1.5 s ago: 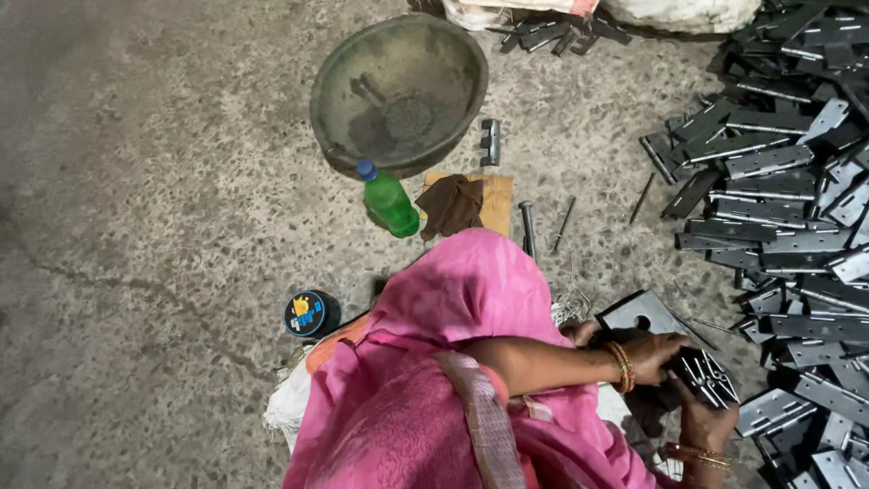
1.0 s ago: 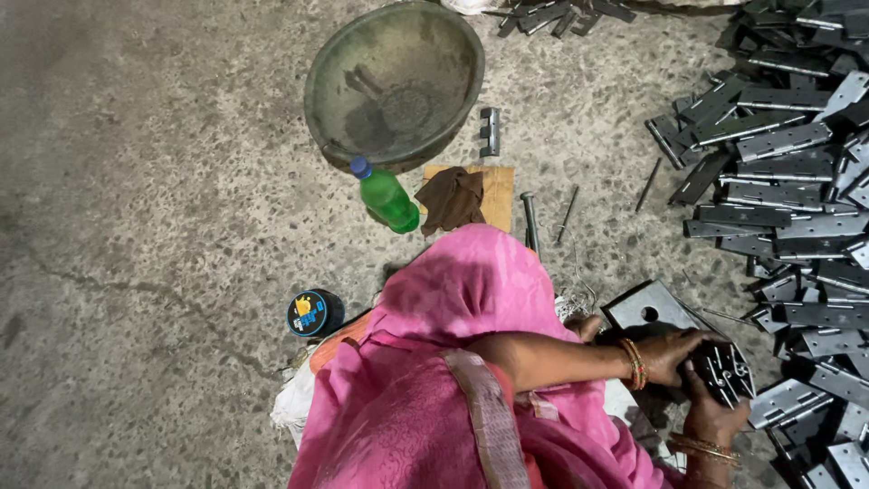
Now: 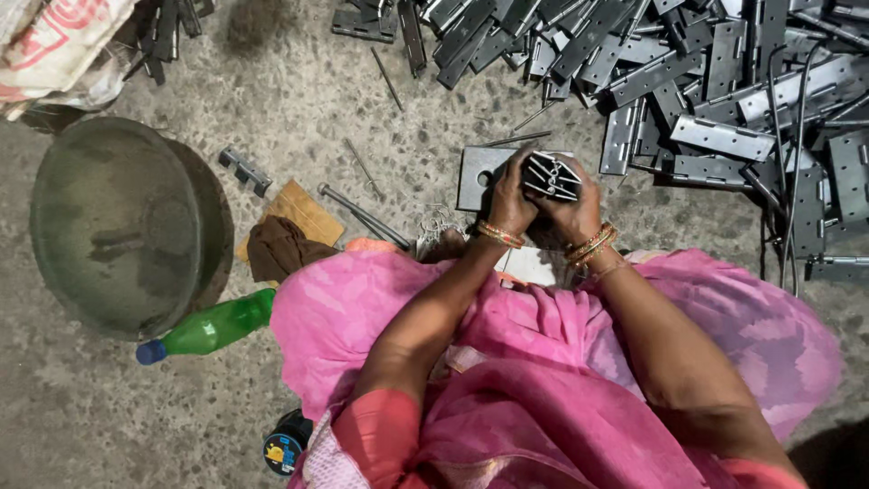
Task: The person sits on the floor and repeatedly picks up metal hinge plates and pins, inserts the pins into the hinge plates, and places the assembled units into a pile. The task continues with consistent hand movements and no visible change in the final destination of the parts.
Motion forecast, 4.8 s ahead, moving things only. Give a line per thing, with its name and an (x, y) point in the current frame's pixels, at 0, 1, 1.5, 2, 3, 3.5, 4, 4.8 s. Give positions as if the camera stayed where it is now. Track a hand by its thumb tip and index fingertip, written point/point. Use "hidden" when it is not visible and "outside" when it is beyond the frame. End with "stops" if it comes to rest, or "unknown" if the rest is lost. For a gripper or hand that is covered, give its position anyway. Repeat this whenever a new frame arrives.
stack of metal hinges: (550, 177) (542, 164) (534, 149) (535, 143) (537, 136) (537, 137) (538, 135) (538, 161)
long steel bolt: (364, 216) (342, 201) (344, 186) (347, 179) (392, 179) (393, 182) (393, 184) (421, 110)
left hand: (533, 186)/(533, 139) (400, 208)/(377, 198) (407, 211)/(392, 203) (410, 195)/(398, 189) (442, 182)/(435, 179) (442, 184)/(437, 185) (442, 179)/(441, 185) (429, 146)/(428, 145)
right hand: (526, 192)/(545, 155) (521, 178)/(528, 144) (509, 161)/(520, 118) (512, 157)/(523, 115) (515, 153)/(520, 121) (516, 154)/(521, 126) (516, 154)/(524, 129) (516, 180)/(519, 172)

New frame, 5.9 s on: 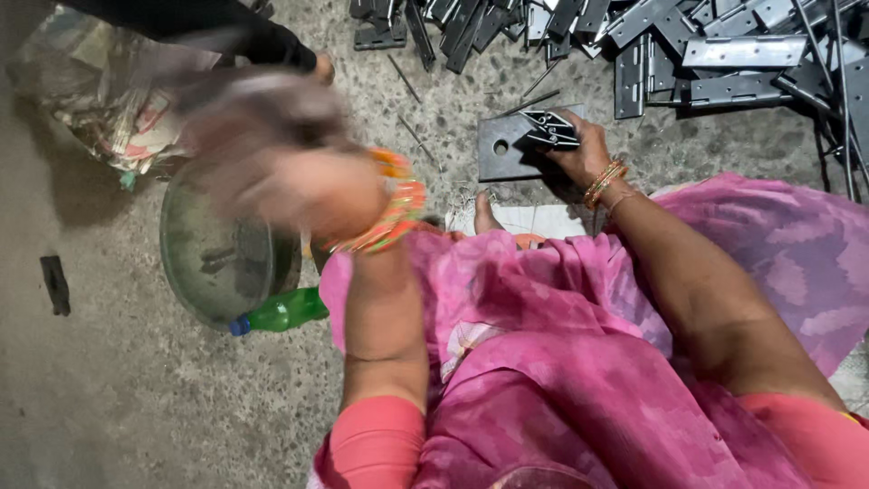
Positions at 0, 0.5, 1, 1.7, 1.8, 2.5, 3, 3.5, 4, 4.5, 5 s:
long steel bolt: hidden (543, 136) (163, 290) (32, 231) (157, 296) (64, 207) (514, 117) (539, 102) (340, 94) (536, 151) (198, 176)
left hand: (274, 151)/(275, 95) (527, 175)/(519, 173) (392, 176)/(388, 146) (229, 175)/(166, 118) (401, 165)/(366, 120) (292, 169)/(260, 125) (501, 161)/(499, 155) (523, 168)/(523, 154) (408, 143)/(412, 122) (526, 187)/(519, 179) (409, 156)/(399, 139)

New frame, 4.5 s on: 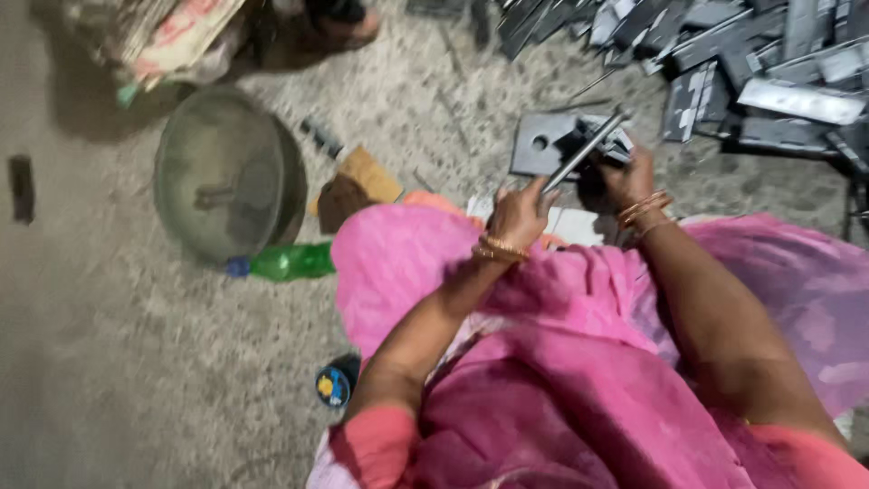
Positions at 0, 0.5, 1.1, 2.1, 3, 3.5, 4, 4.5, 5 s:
stack of metal hinges: (603, 140) (604, 138) (600, 136) (607, 128) (611, 127) (620, 138) (746, 184) outside outside
long steel bolt: (581, 153) (287, 90) (547, 47) (446, 114) (501, 123) stops
left hand: (558, 188)/(551, 179) (489, 124)/(482, 104) (534, 124)/(534, 98) (460, 126)/(461, 136) (600, 129)/(595, 96) (633, 129)/(606, 103) (588, 153)/(607, 134) (528, 131)/(547, 143) (527, 134)/(542, 147)
right hand: (587, 149)/(600, 118) (587, 151)/(601, 117) (589, 148)/(596, 116) (592, 140)/(601, 107) (601, 136)/(611, 129) (634, 116)/(622, 121) (784, 197)/(774, 173) outside outside

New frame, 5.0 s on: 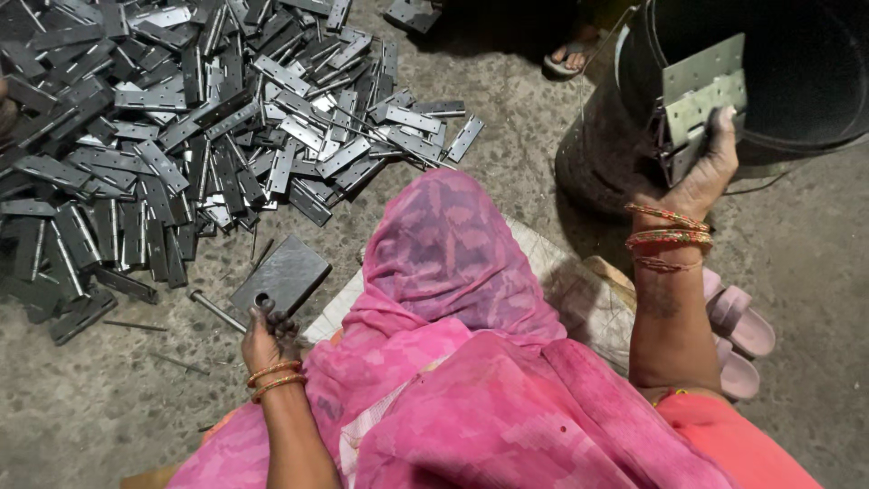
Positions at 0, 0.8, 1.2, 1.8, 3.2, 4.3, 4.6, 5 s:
stack of metal hinges: (702, 106) (785, 67) hidden hidden hidden hidden hidden hidden
dark metal hinge: hidden hidden hidden hidden hidden (244, 265) (124, 263) (286, 280)
left hand: (248, 307)/(269, 302) (255, 308)/(275, 305) (263, 299)/(281, 297) (265, 299)/(284, 298) (285, 233)/(271, 231) (252, 266)/(250, 278) (181, 267)/(157, 270) (302, 293)/(287, 293)
right hand: (732, 109)/(702, 84) (820, 82)/(787, 73) unknown

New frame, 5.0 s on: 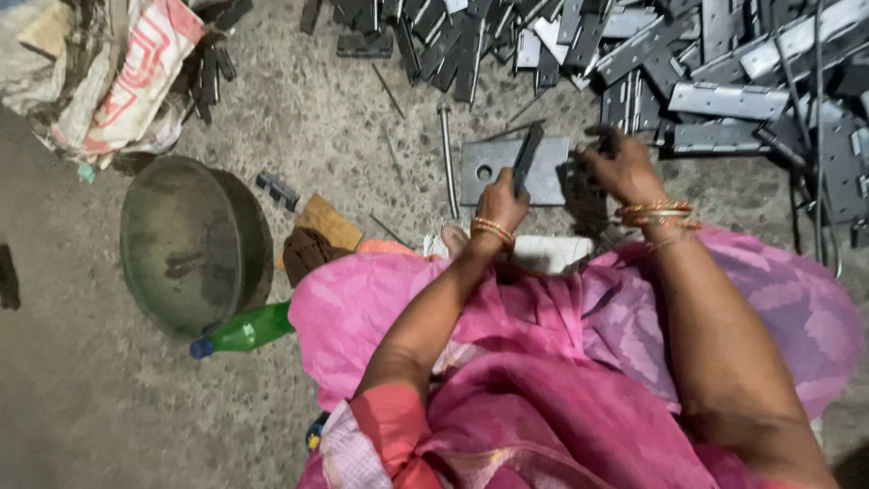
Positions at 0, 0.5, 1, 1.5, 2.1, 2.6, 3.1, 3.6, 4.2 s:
long steel bolt: (448, 162) (448, 162) (448, 162) (448, 162) (448, 162) (448, 162) (448, 162) (448, 162) (428, 153)
dark metal hinge: (525, 159) (571, 147) (571, 147) (522, 92) (521, 152) (537, 155) (579, 150) (595, 145) (562, 141)
left hand: (525, 185)/(514, 171) (566, 175)/(545, 173) (549, 167)/(541, 162) (513, 132)/(506, 132) (526, 162)/(515, 168) (533, 163)/(532, 170) (568, 177)/(561, 174) (459, 179)/(446, 173) (449, 160)/(448, 170)
right hand: (581, 152)/(594, 136) (577, 144)/(593, 133) (588, 142)/(595, 117) (595, 124)/(603, 108) (605, 121)/(611, 106) (607, 127)/(616, 111) (588, 139)/(604, 123) (605, 130)/(614, 115) (551, 143)/(542, 124)

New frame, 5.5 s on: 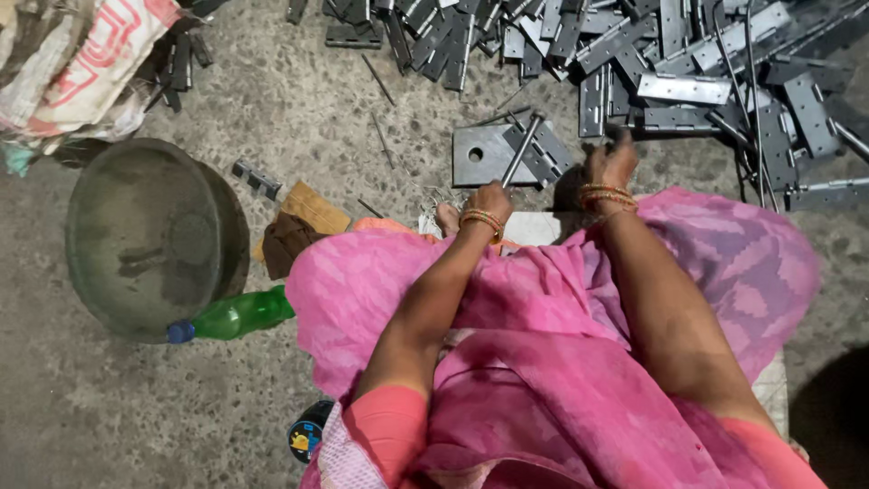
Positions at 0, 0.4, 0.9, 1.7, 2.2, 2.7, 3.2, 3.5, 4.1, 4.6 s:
long steel bolt: (520, 152) (507, 101) (499, 167) (469, 151) (442, 141) (457, 147) (511, 118) (512, 137) (330, 115) (510, 137)
dark metal hinge: (540, 149) (536, 146) (549, 144) (558, 140) (538, 129) (550, 129) (534, 128) (533, 133) (516, 131) (518, 139)
left hand: (518, 181)/(505, 186) (508, 147)/(497, 140) (494, 182)/(487, 180) (481, 162)/(473, 167) (466, 141)/(462, 151) (488, 138)/(484, 152) (523, 146)/(512, 124) (525, 155)/(517, 144) (380, 123)/(361, 80) (495, 174)/(492, 157)
right hand: (598, 127)/(607, 105) (548, 153)/(566, 139) (556, 161)/(581, 155) (568, 132)/(580, 122) (530, 105)/(532, 84) (552, 94)/(581, 69) (526, 104)/(523, 85) (530, 101)/(526, 90) (511, 126)/(510, 103) (514, 131)/(513, 104)

